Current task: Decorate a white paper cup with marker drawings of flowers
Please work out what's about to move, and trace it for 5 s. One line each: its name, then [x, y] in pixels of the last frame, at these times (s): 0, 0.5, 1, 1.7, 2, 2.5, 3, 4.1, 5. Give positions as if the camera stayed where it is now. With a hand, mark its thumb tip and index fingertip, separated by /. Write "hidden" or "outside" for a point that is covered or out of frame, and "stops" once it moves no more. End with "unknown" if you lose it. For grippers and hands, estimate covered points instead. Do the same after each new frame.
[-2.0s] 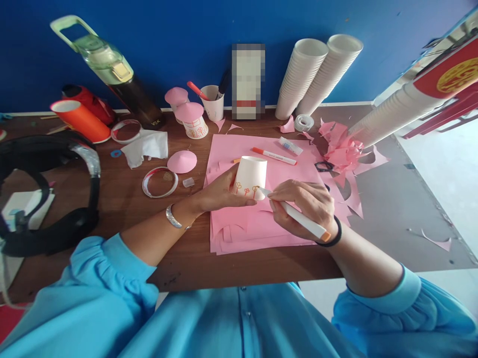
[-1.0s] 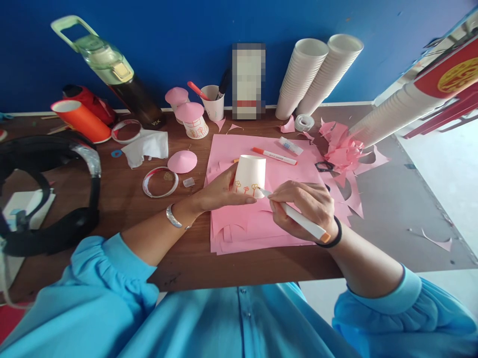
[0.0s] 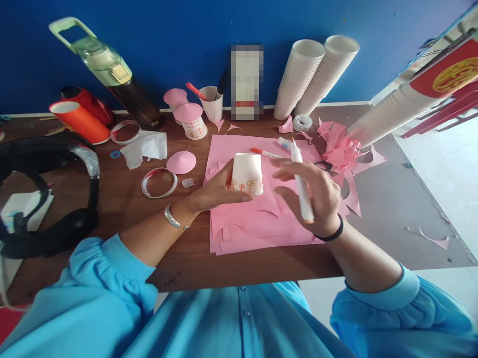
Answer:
white marker with orange end: [301, 180] [285, 172] [280, 173] [294, 214] [297, 218] [293, 219] stops
left hand: [255, 200]/[253, 166] [255, 200]/[261, 165] [260, 204]/[264, 166] [256, 199]/[255, 170] [258, 199]/[256, 172] [259, 199]/[255, 170] [260, 199]/[255, 171] stops
right hand: [275, 187]/[281, 166] [258, 197]/[270, 160] [257, 194]/[266, 162] [272, 204]/[272, 194] [275, 201]/[272, 203] [270, 200]/[268, 206] stops

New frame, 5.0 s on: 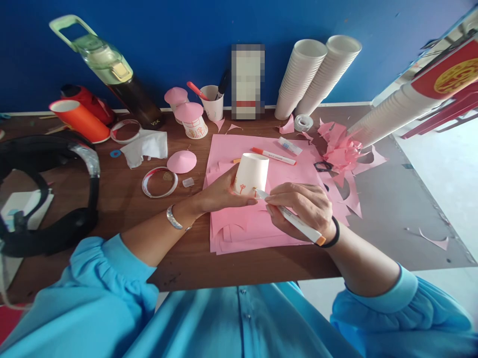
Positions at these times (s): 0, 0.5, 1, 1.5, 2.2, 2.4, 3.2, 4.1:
white marker with orange end: [292, 219] [293, 218] [295, 217] [293, 218] [294, 218] [293, 219] [299, 176] [284, 173]
left hand: [262, 203]/[256, 174] [261, 203]/[256, 174] [261, 201]/[256, 175] [260, 201]/[256, 174] [261, 200]/[257, 175] [261, 199]/[259, 175] [251, 201]/[256, 165] [259, 203]/[265, 167]
right hand: [271, 199]/[267, 206] [271, 199]/[269, 205] [273, 197]/[271, 204] [272, 198]/[270, 206] [273, 197]/[271, 207] [272, 198]/[269, 208] [262, 196]/[278, 163] [256, 194]/[269, 161]

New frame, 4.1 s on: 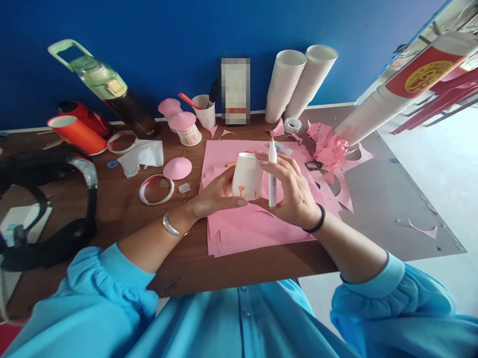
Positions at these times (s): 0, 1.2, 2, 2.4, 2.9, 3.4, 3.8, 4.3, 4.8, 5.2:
white marker with orange end: [273, 173] [282, 217] [280, 214] [281, 214] [283, 217] [282, 217] [282, 217] [283, 214] stops
left hand: [251, 203]/[256, 169] [250, 201]/[254, 173] stops
right hand: [249, 195]/[257, 163] [263, 201]/[261, 207] [263, 199]/[259, 204] [263, 197]/[260, 205] [264, 200]/[261, 208] [263, 200]/[260, 207] [263, 201]/[258, 208] [263, 198]/[261, 204] [263, 199]/[261, 206] [265, 195]/[263, 203]

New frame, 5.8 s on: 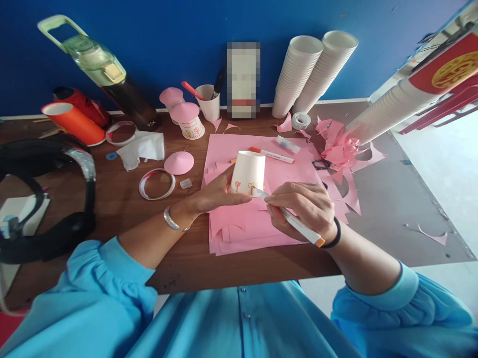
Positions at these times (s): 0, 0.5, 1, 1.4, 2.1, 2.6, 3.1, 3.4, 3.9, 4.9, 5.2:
white marker with orange end: [291, 218] [292, 217] [292, 219] [290, 220] [301, 198] [283, 175] [278, 180] [279, 179] [309, 196] [310, 214] [307, 214]
right hand: [271, 198]/[269, 208] [273, 196]/[270, 207] [272, 197]/[269, 209] [270, 198]/[267, 210] [280, 200]/[272, 188] [256, 196]/[262, 165] [256, 199]/[258, 170] [254, 201]/[259, 170] [286, 202]/[282, 173] [283, 197]/[282, 195] [282, 199]/[277, 191]

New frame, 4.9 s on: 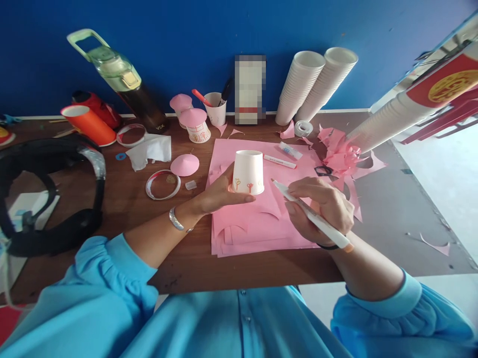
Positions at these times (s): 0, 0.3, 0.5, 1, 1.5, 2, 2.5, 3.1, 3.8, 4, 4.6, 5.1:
white paper cup with flower drawings: [249, 172] [250, 173] [249, 173] [248, 173] [250, 173] [251, 173] [253, 175] [254, 176] [254, 175] [255, 176] stops
white marker with orange end: [312, 216] [309, 216] [306, 214] [296, 216] [294, 220] [286, 225] [282, 224] [281, 223] [286, 227] [282, 224] [281, 224] [295, 223]
left hand: [258, 201]/[258, 170] [260, 203]/[258, 169] [260, 203]/[257, 169] [258, 200]/[256, 167] [262, 203]/[257, 172] [260, 201]/[258, 167] [262, 204]/[259, 172] [264, 204]/[258, 172] [263, 203]/[258, 172] [265, 204]/[259, 173] [268, 209]/[260, 181] [264, 209]/[261, 173]
right hand: [286, 199]/[286, 197] [285, 201]/[281, 193] [284, 200]/[279, 194] [274, 201]/[268, 197] [271, 208]/[266, 203] [261, 210]/[258, 207] [260, 209]/[256, 207] [258, 207]/[255, 207] [262, 208]/[259, 211] [260, 207]/[256, 208] [260, 206]/[256, 207] [272, 218]/[262, 208]

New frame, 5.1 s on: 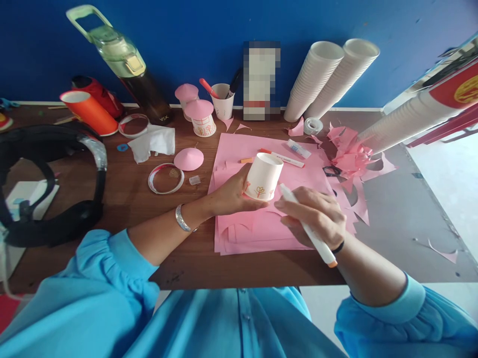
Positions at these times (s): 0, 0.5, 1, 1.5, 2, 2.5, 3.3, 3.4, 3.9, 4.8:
white paper cup with flower drawings: [264, 176] [263, 174] [266, 178] [256, 170] stops
white marker with orange end: [308, 226] [299, 180] [294, 184] [312, 222] [300, 224] [298, 224] [304, 229] [305, 229] [300, 226] [315, 217]
left hand: [271, 208]/[268, 171] [262, 206]/[273, 165] [273, 212]/[273, 169] [263, 200]/[264, 176] [265, 201]/[266, 178] [265, 201]/[266, 180] [264, 201]/[268, 173] [264, 202]/[267, 171] stops
right hand: [282, 218]/[273, 208] [264, 205]/[287, 161] [267, 200]/[282, 166] [288, 207]/[287, 207] [279, 206]/[277, 211] [277, 204]/[274, 210] [282, 209]/[278, 213] [282, 210]/[278, 214] [278, 206]/[274, 212] [292, 204]/[287, 199]

